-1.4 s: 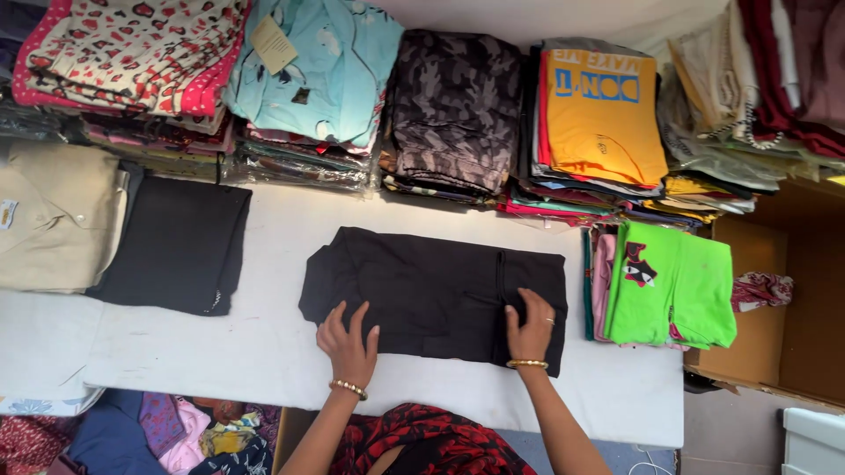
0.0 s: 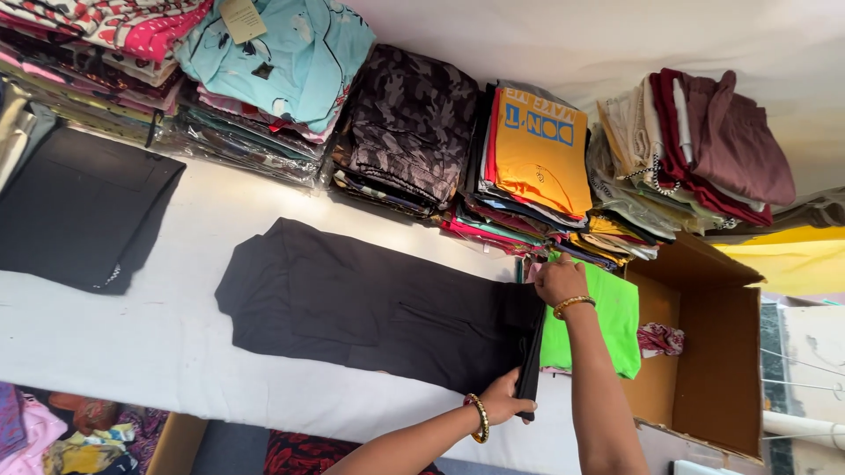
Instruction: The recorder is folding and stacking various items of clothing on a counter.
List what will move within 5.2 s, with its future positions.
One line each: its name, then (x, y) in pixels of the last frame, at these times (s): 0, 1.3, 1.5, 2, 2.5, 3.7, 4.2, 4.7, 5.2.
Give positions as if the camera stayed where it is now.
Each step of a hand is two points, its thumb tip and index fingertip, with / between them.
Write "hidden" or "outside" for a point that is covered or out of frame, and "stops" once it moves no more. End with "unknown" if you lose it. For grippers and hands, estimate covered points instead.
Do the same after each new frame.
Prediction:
black collared button shirt: (383, 310) (370, 304) (332, 299) (298, 294) (308, 290) (299, 295) (298, 294) (284, 286) (284, 290)
left hand: (536, 407)/(539, 372) (453, 419)/(462, 397) (390, 395)/(385, 346) (249, 327)/(226, 307) (261, 311)/(232, 304) (212, 254)/(200, 256) (211, 252)/(185, 226) (228, 324)/(204, 310) (249, 341)/(213, 317)
right hand: (541, 282)/(543, 287) (488, 276)/(483, 254) (427, 241)/(421, 244) (273, 236)/(270, 208) (294, 224)/(281, 210) (316, 217)/(321, 197) (325, 215)/(328, 192) (349, 264)/(357, 234) (346, 294)/(361, 288)

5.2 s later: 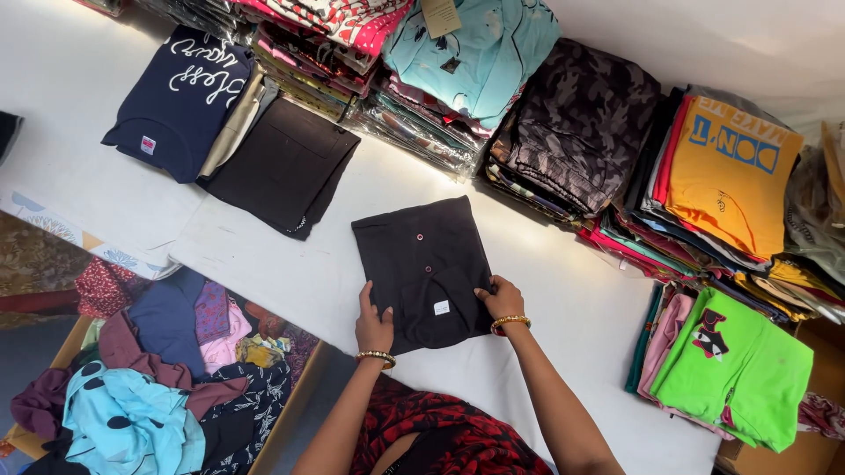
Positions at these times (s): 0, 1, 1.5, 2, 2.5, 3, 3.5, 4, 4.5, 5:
left hand: (390, 311)/(367, 283) (373, 320)/(366, 313) (384, 297)/(371, 301) (377, 311)/(363, 290) (393, 275)/(396, 252) (413, 262)/(408, 229) (413, 257)/(398, 224) (402, 263)/(383, 225) (394, 314)/(368, 308) (387, 299)/(382, 283)
right hand: (476, 290)/(490, 287) (484, 297)/(492, 304) (474, 284)/(485, 287) (482, 284)/(486, 276) (475, 292)/(482, 273) (421, 249)/(425, 217) (432, 244)/(438, 215) (473, 251)/(474, 231) (477, 296)/(487, 289) (474, 295)/(469, 292)

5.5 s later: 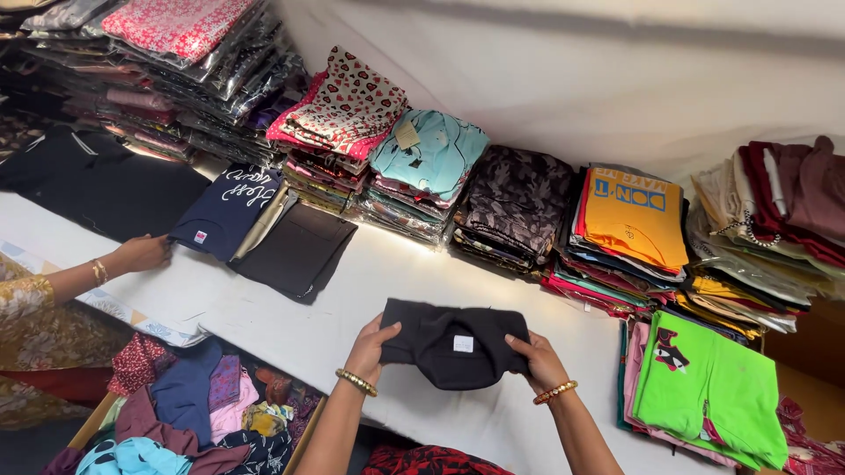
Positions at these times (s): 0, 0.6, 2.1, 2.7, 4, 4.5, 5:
black collared button shirt: (453, 340) (447, 346) (440, 344) (441, 344) (439, 328) (425, 342) (422, 351)
left hand: (398, 324)/(406, 312) (395, 361)/(391, 356) (436, 310)/(434, 286) (411, 310)/(403, 282) (397, 315)/(404, 294) (375, 355)/(370, 342) (388, 349)/(392, 337)
right hand: (508, 336)/(500, 337) (491, 383)/(487, 387) (452, 320)/(463, 297) (474, 329)/(486, 304) (479, 341)/(473, 329) (453, 379)/(455, 373) (451, 384)/(453, 361)

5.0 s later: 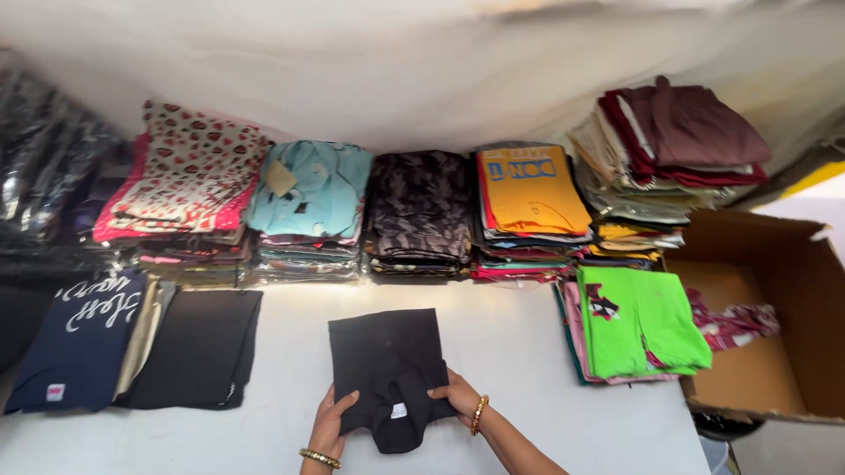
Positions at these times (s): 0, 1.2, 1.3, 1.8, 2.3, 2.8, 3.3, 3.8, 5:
black collared button shirt: (391, 373) (492, 378) (453, 370) (315, 326) (312, 334) stops
folded black pants: (193, 348) (193, 348) (193, 348) (193, 348) (193, 348) (220, 298) (382, 308) (482, 266) (446, 334)
left hand: (356, 393)/(354, 375) (445, 379)/(447, 352) (408, 381)/(409, 355) (262, 359)/(259, 325) (231, 337)/(211, 361) (228, 297)/(214, 292) (370, 372)/(377, 318) (418, 320)/(429, 296) (407, 373)/(415, 349)
right hand: (431, 394)/(424, 368) (536, 381)/(523, 356) (499, 370)/(486, 348) (366, 338)/(356, 314) (391, 353)/(391, 324) (374, 328)/(373, 300) (457, 306)/(408, 308) (521, 303)/(519, 277) (438, 413)/(422, 400)

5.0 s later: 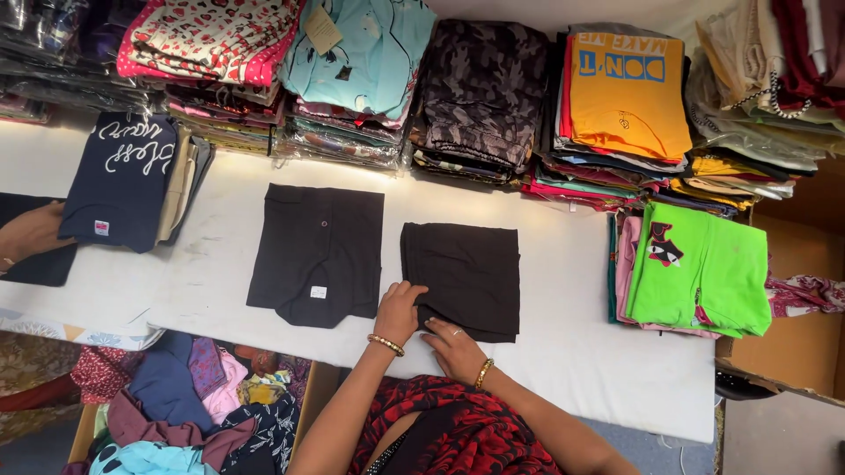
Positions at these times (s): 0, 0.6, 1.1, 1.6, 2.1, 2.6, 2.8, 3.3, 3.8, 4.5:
folded black pants: (461, 278) (462, 276) (466, 276) (465, 273) (466, 278) (468, 278) (470, 279) (470, 279) (467, 280) (498, 289)
left hand: (413, 308)/(425, 287) (424, 311)/(407, 274) (419, 298)/(426, 290) (422, 329)/(428, 302) (415, 306)/(412, 278) (423, 307)/(415, 282) (414, 303)/(407, 290) (428, 299)/(412, 273) (427, 297)/(414, 274) (465, 286)/(457, 256)
right hand: (437, 352)/(423, 337) (434, 350)/(441, 311) (430, 354)/(422, 320) (435, 350)/(437, 316) (445, 330)/(439, 300) (444, 301)/(431, 287) (436, 317)/(425, 302) (442, 346)/(437, 323) (511, 289)/(517, 282) (528, 313)/(529, 279)

